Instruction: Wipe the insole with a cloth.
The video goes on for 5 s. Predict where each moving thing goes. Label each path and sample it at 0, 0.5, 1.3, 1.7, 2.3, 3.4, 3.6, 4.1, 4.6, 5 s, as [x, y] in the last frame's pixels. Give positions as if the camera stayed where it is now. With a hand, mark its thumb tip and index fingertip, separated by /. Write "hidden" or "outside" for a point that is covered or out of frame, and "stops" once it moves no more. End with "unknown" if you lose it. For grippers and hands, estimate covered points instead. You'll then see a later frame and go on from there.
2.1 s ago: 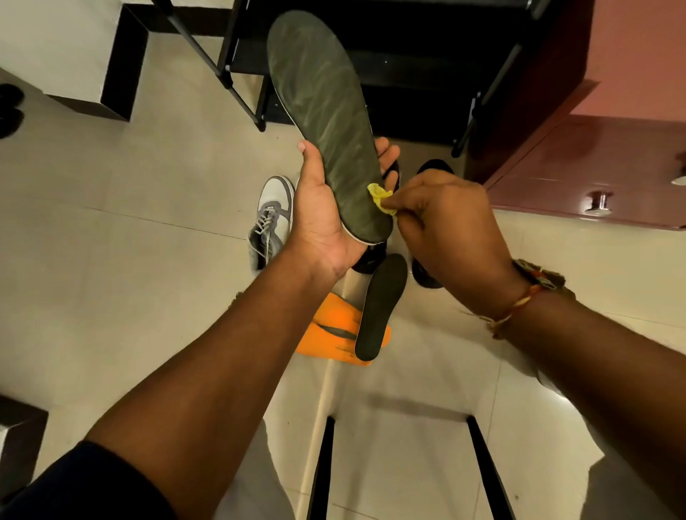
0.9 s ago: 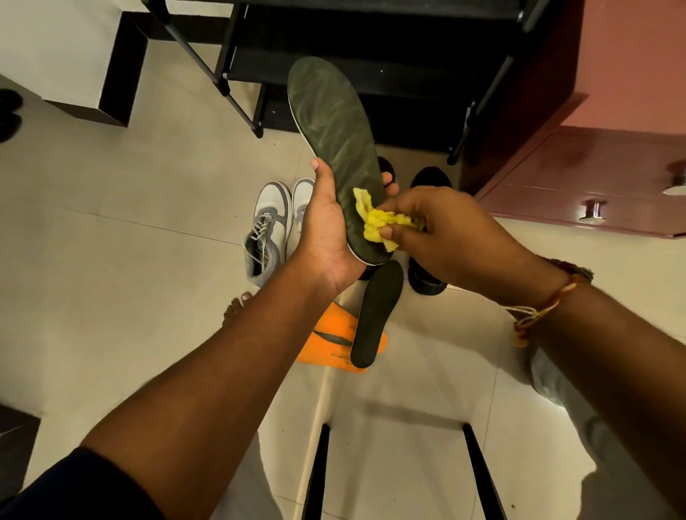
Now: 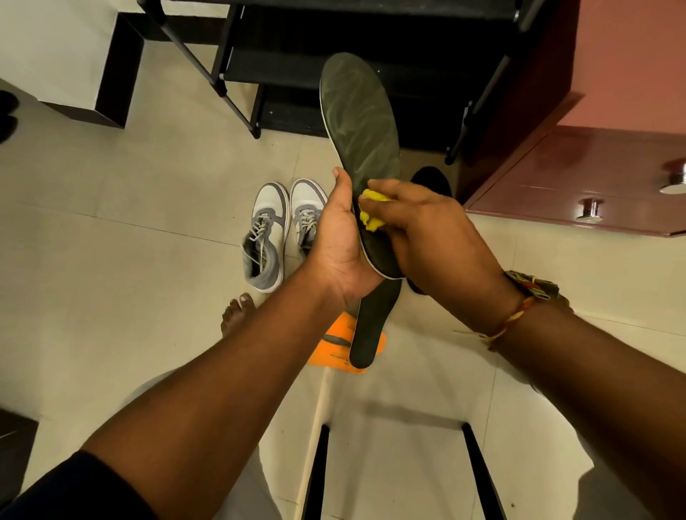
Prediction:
dark olive insole: [367, 164] [403, 159] [404, 168] [393, 171] [414, 174] [360, 150] [346, 149] [358, 155] [424, 197] [402, 208]
yellow cloth: [372, 209] [412, 187] [432, 181] [419, 169] [442, 163] [381, 225] [381, 227] [374, 237] [459, 157] [425, 179]
left hand: [343, 167]/[407, 184] [370, 178]/[431, 187] [377, 180]/[437, 195] [366, 176]/[424, 186] [383, 181]/[443, 200] [350, 160]/[399, 171] [336, 152]/[388, 165] [341, 163]/[396, 173] [395, 185]/[447, 216] [405, 189]/[427, 184]
right hand: [377, 226]/[362, 198] [420, 200]/[413, 179] [441, 163]/[431, 155] [422, 185]/[413, 158] [454, 157]/[437, 148] [377, 227]/[381, 202] [376, 232]/[380, 206] [368, 242]/[374, 215] [454, 154]/[453, 143] [422, 180]/[415, 164]

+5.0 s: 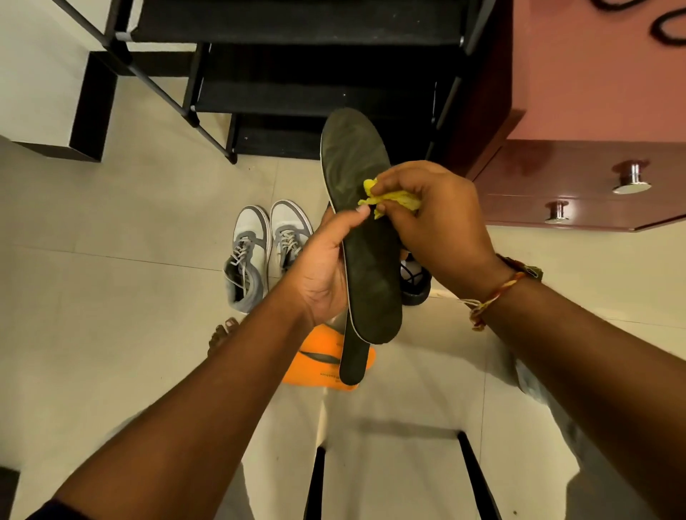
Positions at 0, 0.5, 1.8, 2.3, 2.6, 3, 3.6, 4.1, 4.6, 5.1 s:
dark olive insole: [368, 227] [360, 250] [373, 263] [375, 261] [369, 267] [381, 267] [384, 260] [375, 267] [380, 268] [334, 241]
yellow cloth: [387, 198] [365, 218] [409, 175] [402, 174] [367, 198] [412, 164] [437, 145] [385, 176] [398, 164] [339, 244]
left hand: [368, 209]/[390, 202] [313, 191]/[372, 193] [335, 195]/[402, 212] [344, 192]/[411, 215] [348, 196]/[411, 228] [359, 201]/[410, 239] [351, 193]/[433, 228] [343, 193]/[410, 210] [343, 191]/[423, 224] [275, 172]/[358, 178]
right hand: [384, 199]/[376, 184] [374, 221]/[358, 210] [403, 170]/[400, 158] [394, 168]/[395, 153] [357, 195]/[354, 182] [402, 162]/[402, 150] [428, 140]/[427, 130] [377, 179]/[373, 155] [393, 162]/[390, 143] [329, 252]/[322, 238]

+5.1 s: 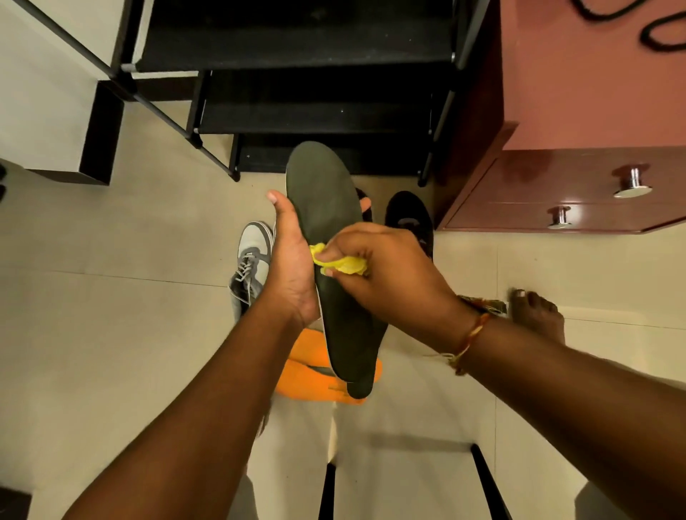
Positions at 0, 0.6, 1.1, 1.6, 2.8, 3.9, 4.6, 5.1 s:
dark olive insole: [334, 257] [365, 270] [316, 237] [363, 233] [288, 203] [300, 206] [388, 254] [389, 252]
yellow cloth: [339, 261] [387, 198] [322, 282] [380, 202] [325, 280] [320, 283] [417, 167] [437, 152]
left hand: [274, 193]/[356, 195] [325, 201]/[383, 211] [254, 183]/[325, 181] [341, 199]/[398, 208] [250, 181]/[315, 180] [266, 189]/[321, 192] [369, 216]/[399, 230] [370, 226]/[395, 233]
right hand: [330, 269]/[322, 256] [385, 199]/[381, 189] [327, 285]/[318, 274] [379, 196]/[376, 183] [315, 288]/[310, 274] [322, 291]/[304, 275] [410, 171]/[406, 157] [440, 149]/[438, 131]

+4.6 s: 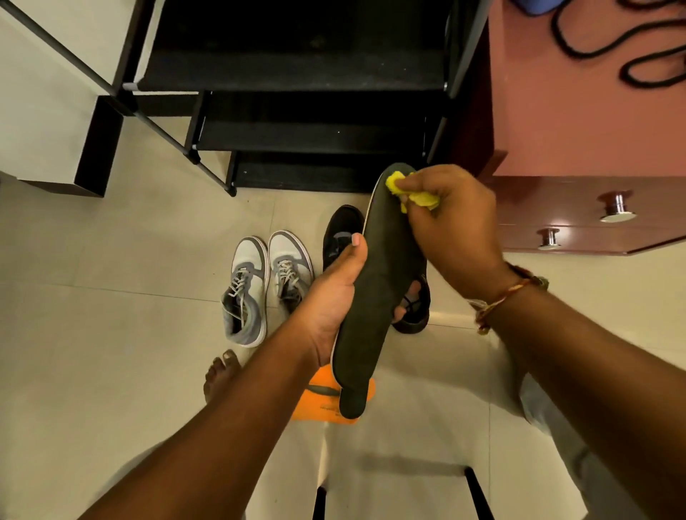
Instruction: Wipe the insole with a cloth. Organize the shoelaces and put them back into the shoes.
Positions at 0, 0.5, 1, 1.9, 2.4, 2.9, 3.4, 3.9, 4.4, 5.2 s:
dark olive insole: [382, 274] [383, 273] [370, 270] [306, 273] [375, 377] [388, 370] stops
yellow cloth: [411, 191] [430, 176] [418, 190] [376, 362] [402, 375] [410, 361] [405, 344] [562, 273] outside outside
left hand: [363, 237]/[393, 250] [364, 247]/[389, 254] [352, 238]/[375, 243] [282, 262]/[296, 261] [362, 371]/[361, 373] [382, 369]/[378, 372] [367, 362]/[355, 351] [526, 291]/[550, 246] [603, 62]/[589, 1] [412, 160]/[405, 138]
right hand: [403, 194]/[400, 180] [432, 174]/[431, 157] [422, 189]/[419, 174] [380, 358]/[375, 355] [405, 369]/[403, 360] [415, 356]/[412, 352] [409, 350]/[404, 335] [563, 301]/[538, 269] outside outside

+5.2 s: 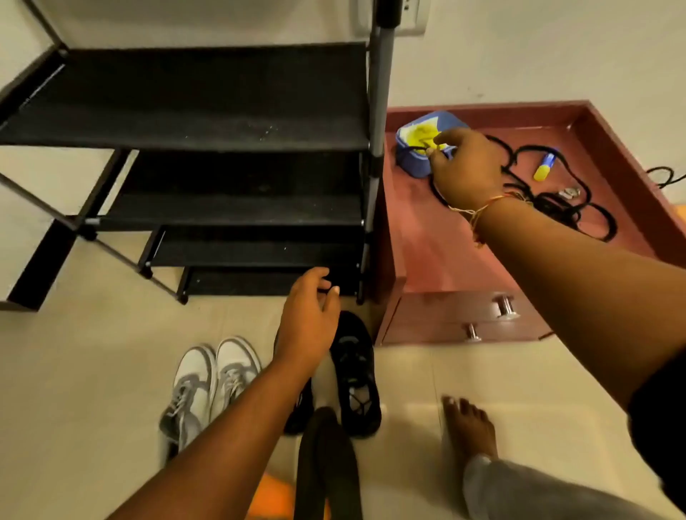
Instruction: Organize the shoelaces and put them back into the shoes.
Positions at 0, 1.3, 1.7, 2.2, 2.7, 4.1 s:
black lace-up sneaker (right foot): [355, 373] [351, 369] [355, 372] [314, 369] [289, 359] [280, 365]
left hand: [335, 287]/[329, 269] [332, 430]/[326, 422] [341, 408]/[328, 392] [295, 404]/[280, 375] [254, 394]/[248, 366] [256, 383]/[255, 361]
right hand: [436, 150]/[440, 141] [370, 399]/[381, 393] [371, 389]/[377, 387] [344, 416]/[355, 421] [304, 384]/[306, 337] [275, 367]/[255, 372]

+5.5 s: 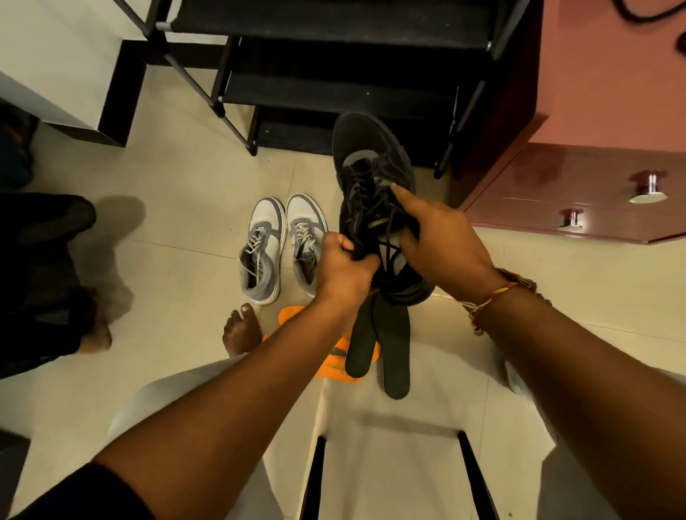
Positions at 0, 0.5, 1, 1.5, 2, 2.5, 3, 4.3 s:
black lace-up sneaker (right foot): [378, 207] [390, 204] [414, 242] [414, 233] stops
black lace-up sneaker (left foot): [359, 226] [359, 226] [359, 226] [362, 227] [363, 226] [352, 213] [356, 200] [351, 189]
left hand: [374, 255]/[354, 246] [364, 248]/[345, 239] [395, 261]/[374, 254] [353, 259]/[343, 249] [351, 241]/[345, 237] [334, 234]/[334, 236] [343, 229]/[326, 201] [324, 214]/[314, 177]
right hand: [410, 228]/[397, 176] [387, 237]/[417, 203] [439, 247]/[439, 243] [433, 240]/[434, 237] [433, 240]/[434, 233] [365, 237]/[380, 228] [387, 237]/[382, 214] [377, 195]/[371, 171]

